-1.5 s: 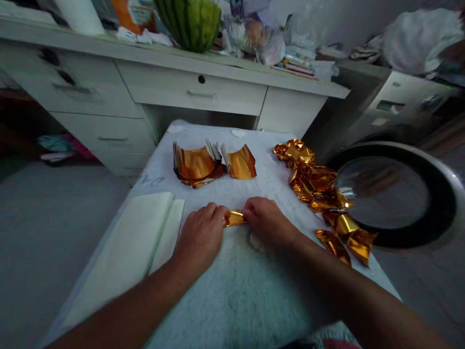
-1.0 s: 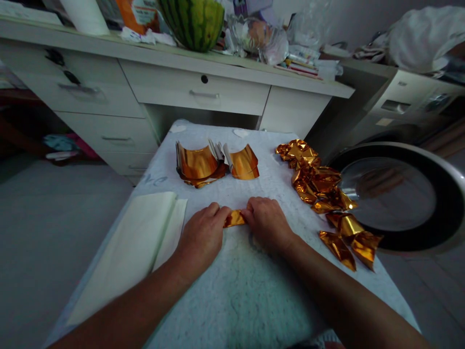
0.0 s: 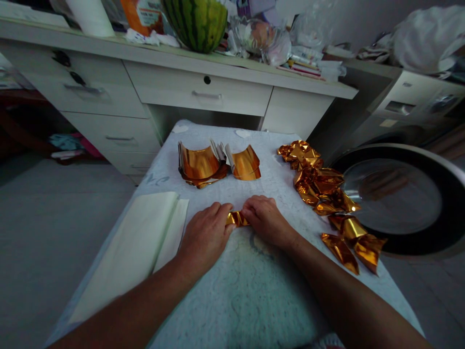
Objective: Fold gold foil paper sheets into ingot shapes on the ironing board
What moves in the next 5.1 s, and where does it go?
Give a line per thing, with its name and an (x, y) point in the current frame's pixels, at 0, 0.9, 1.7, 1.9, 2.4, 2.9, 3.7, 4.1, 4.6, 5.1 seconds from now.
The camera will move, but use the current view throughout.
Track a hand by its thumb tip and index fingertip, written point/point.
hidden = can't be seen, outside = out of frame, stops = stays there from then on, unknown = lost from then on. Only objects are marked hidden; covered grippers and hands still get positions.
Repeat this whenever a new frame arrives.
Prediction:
gold foil ingot: (238, 219) (237, 219) (229, 222) (228, 222) (231, 219) (235, 219) (237, 218) (237, 218) (235, 218) (235, 214)
left hand: (231, 224)/(232, 211) (224, 221)/(237, 217) (222, 221)/(238, 221) (223, 220)/(238, 221) (223, 223)/(237, 220) (220, 224)/(237, 217) (220, 223)/(235, 218) (219, 224)/(237, 217) (226, 226)/(236, 215) (224, 214)/(234, 210)
right hand: (243, 209)/(244, 216) (244, 209)/(246, 210) (238, 219)/(238, 222) (229, 222)/(237, 220) (229, 221)/(238, 219) (246, 218)/(255, 209) (258, 219)/(258, 210) (254, 221)/(254, 212) (249, 222)/(245, 219) (248, 214)/(247, 216)

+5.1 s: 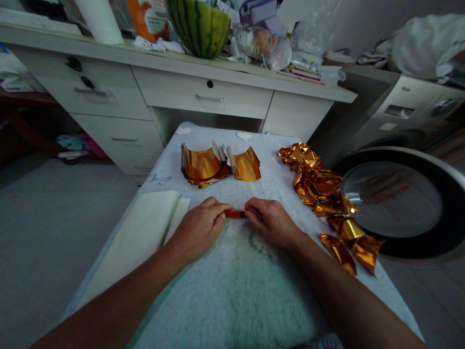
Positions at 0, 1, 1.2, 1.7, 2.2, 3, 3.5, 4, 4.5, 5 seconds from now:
gold foil ingot: (235, 214) (232, 212) (232, 212) (233, 213) (232, 213) (234, 213) (233, 214) (234, 211) (233, 206) (255, 183)
left hand: (224, 213)/(234, 210) (224, 208)/(228, 213) (222, 209)/(226, 213) (221, 214)/(226, 216) (219, 215)/(227, 208) (223, 212)/(229, 207) (222, 214)/(229, 211) (220, 211)/(226, 207) (219, 203)/(223, 199) (222, 212)/(222, 199)
right hand: (248, 214)/(246, 216) (244, 210)/(239, 211) (244, 208)/(239, 212) (244, 209)/(237, 210) (242, 211)/(234, 210) (243, 211)/(235, 205) (241, 212)/(232, 208) (249, 212)/(244, 202) (250, 214)/(245, 216) (270, 191)/(267, 191)

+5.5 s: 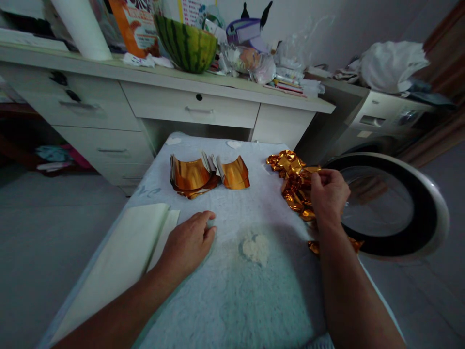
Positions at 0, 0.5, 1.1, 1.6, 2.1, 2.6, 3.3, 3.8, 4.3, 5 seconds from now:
gold foil paper sheet: (235, 174) (235, 174) (236, 175) (237, 174) (250, 184) (238, 206) (233, 219) (235, 215) (225, 212) (231, 219)
left hand: (212, 228)/(215, 220) (212, 229)/(215, 220) (213, 230)/(217, 221) (213, 231)/(217, 222) (213, 230)/(217, 221) (205, 209)/(211, 204) (209, 224)/(216, 211) (215, 221)/(222, 213) (213, 222)/(215, 206) (216, 225)/(215, 201)
right hand: (315, 174)/(316, 175) (273, 182)/(271, 179) (245, 172)/(248, 178) (256, 178)/(252, 173) (271, 185)/(272, 188) (262, 195)/(264, 196) (256, 199)/(255, 200) (256, 199)/(254, 197) (235, 240)/(239, 223) (253, 205)/(253, 205)

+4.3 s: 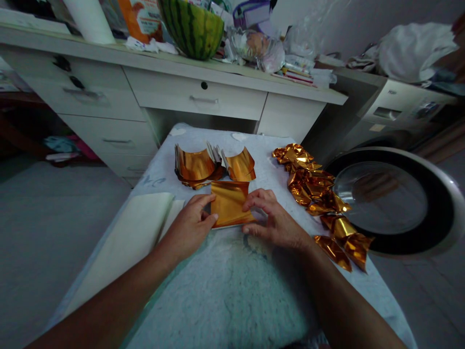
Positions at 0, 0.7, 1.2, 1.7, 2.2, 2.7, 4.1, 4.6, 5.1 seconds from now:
gold foil paper sheet: (230, 204) (236, 210) (234, 207) (240, 212) (237, 222) (233, 220) (239, 218) stops
left hand: (218, 213)/(219, 197) (221, 216)/(220, 193) (215, 208)/(219, 205) (214, 232)/(234, 212) (227, 229)/(222, 239) (216, 219)/(216, 207) (225, 215)/(222, 218) (224, 209)/(221, 221) (224, 209)/(223, 221)
right hand: (241, 231)/(244, 215) (258, 197)/(258, 197) (266, 194)/(262, 193) (260, 220)/(252, 219) (249, 218)/(250, 224) (245, 214)/(244, 200) (248, 206)/(252, 205) (249, 204)/(253, 208) (249, 205)/(253, 209)

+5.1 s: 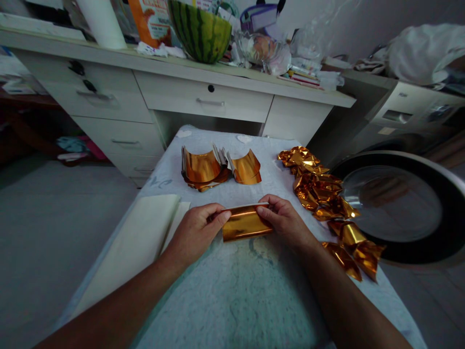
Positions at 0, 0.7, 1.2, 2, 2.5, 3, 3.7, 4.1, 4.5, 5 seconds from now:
gold foil paper sheet: (246, 222) (246, 223) (245, 223) (241, 232) (238, 231) (242, 230) (237, 234) (233, 234) stops
left hand: (230, 213)/(229, 224) (230, 212)/(229, 224) (229, 212)/(228, 218) (220, 221)/(220, 228) (220, 221)/(228, 214) (232, 230)/(230, 232) (230, 235)/(233, 224) (227, 243)/(234, 225) (224, 248)/(235, 225) (223, 239)/(233, 226)
right hand: (256, 208)/(259, 212) (255, 208)/(260, 214) (255, 208)/(259, 215) (253, 214)/(253, 219) (254, 214)/(254, 219) (256, 215)/(255, 209) (250, 228)/(240, 230) (245, 229)/(240, 229) (231, 242)/(239, 229) (234, 244)/(237, 228)

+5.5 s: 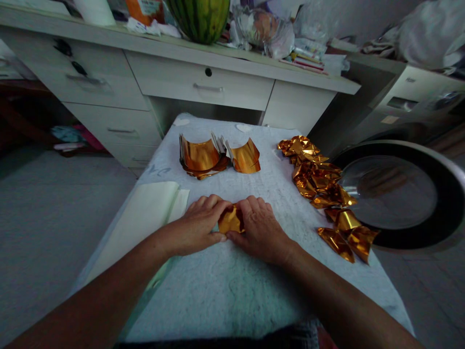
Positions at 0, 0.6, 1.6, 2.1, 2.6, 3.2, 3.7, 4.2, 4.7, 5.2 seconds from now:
gold foil paper sheet: (230, 220) (240, 218) (237, 218) (238, 214) stops
left hand: (224, 234)/(234, 212) (223, 235)/(233, 212) (221, 235)/(225, 227) (230, 232)/(230, 233) (229, 224)/(230, 232) (226, 221)/(224, 231) (224, 216)/(220, 228) (223, 217)/(218, 225) (220, 219)/(215, 226) (218, 220)/(215, 225)
right hand: (228, 232)/(236, 213) (251, 227)/(254, 196) (252, 234)/(251, 227) (253, 226)/(251, 228) (253, 224)/(250, 227) (251, 218)/(252, 223) (253, 214)/(258, 219) stops

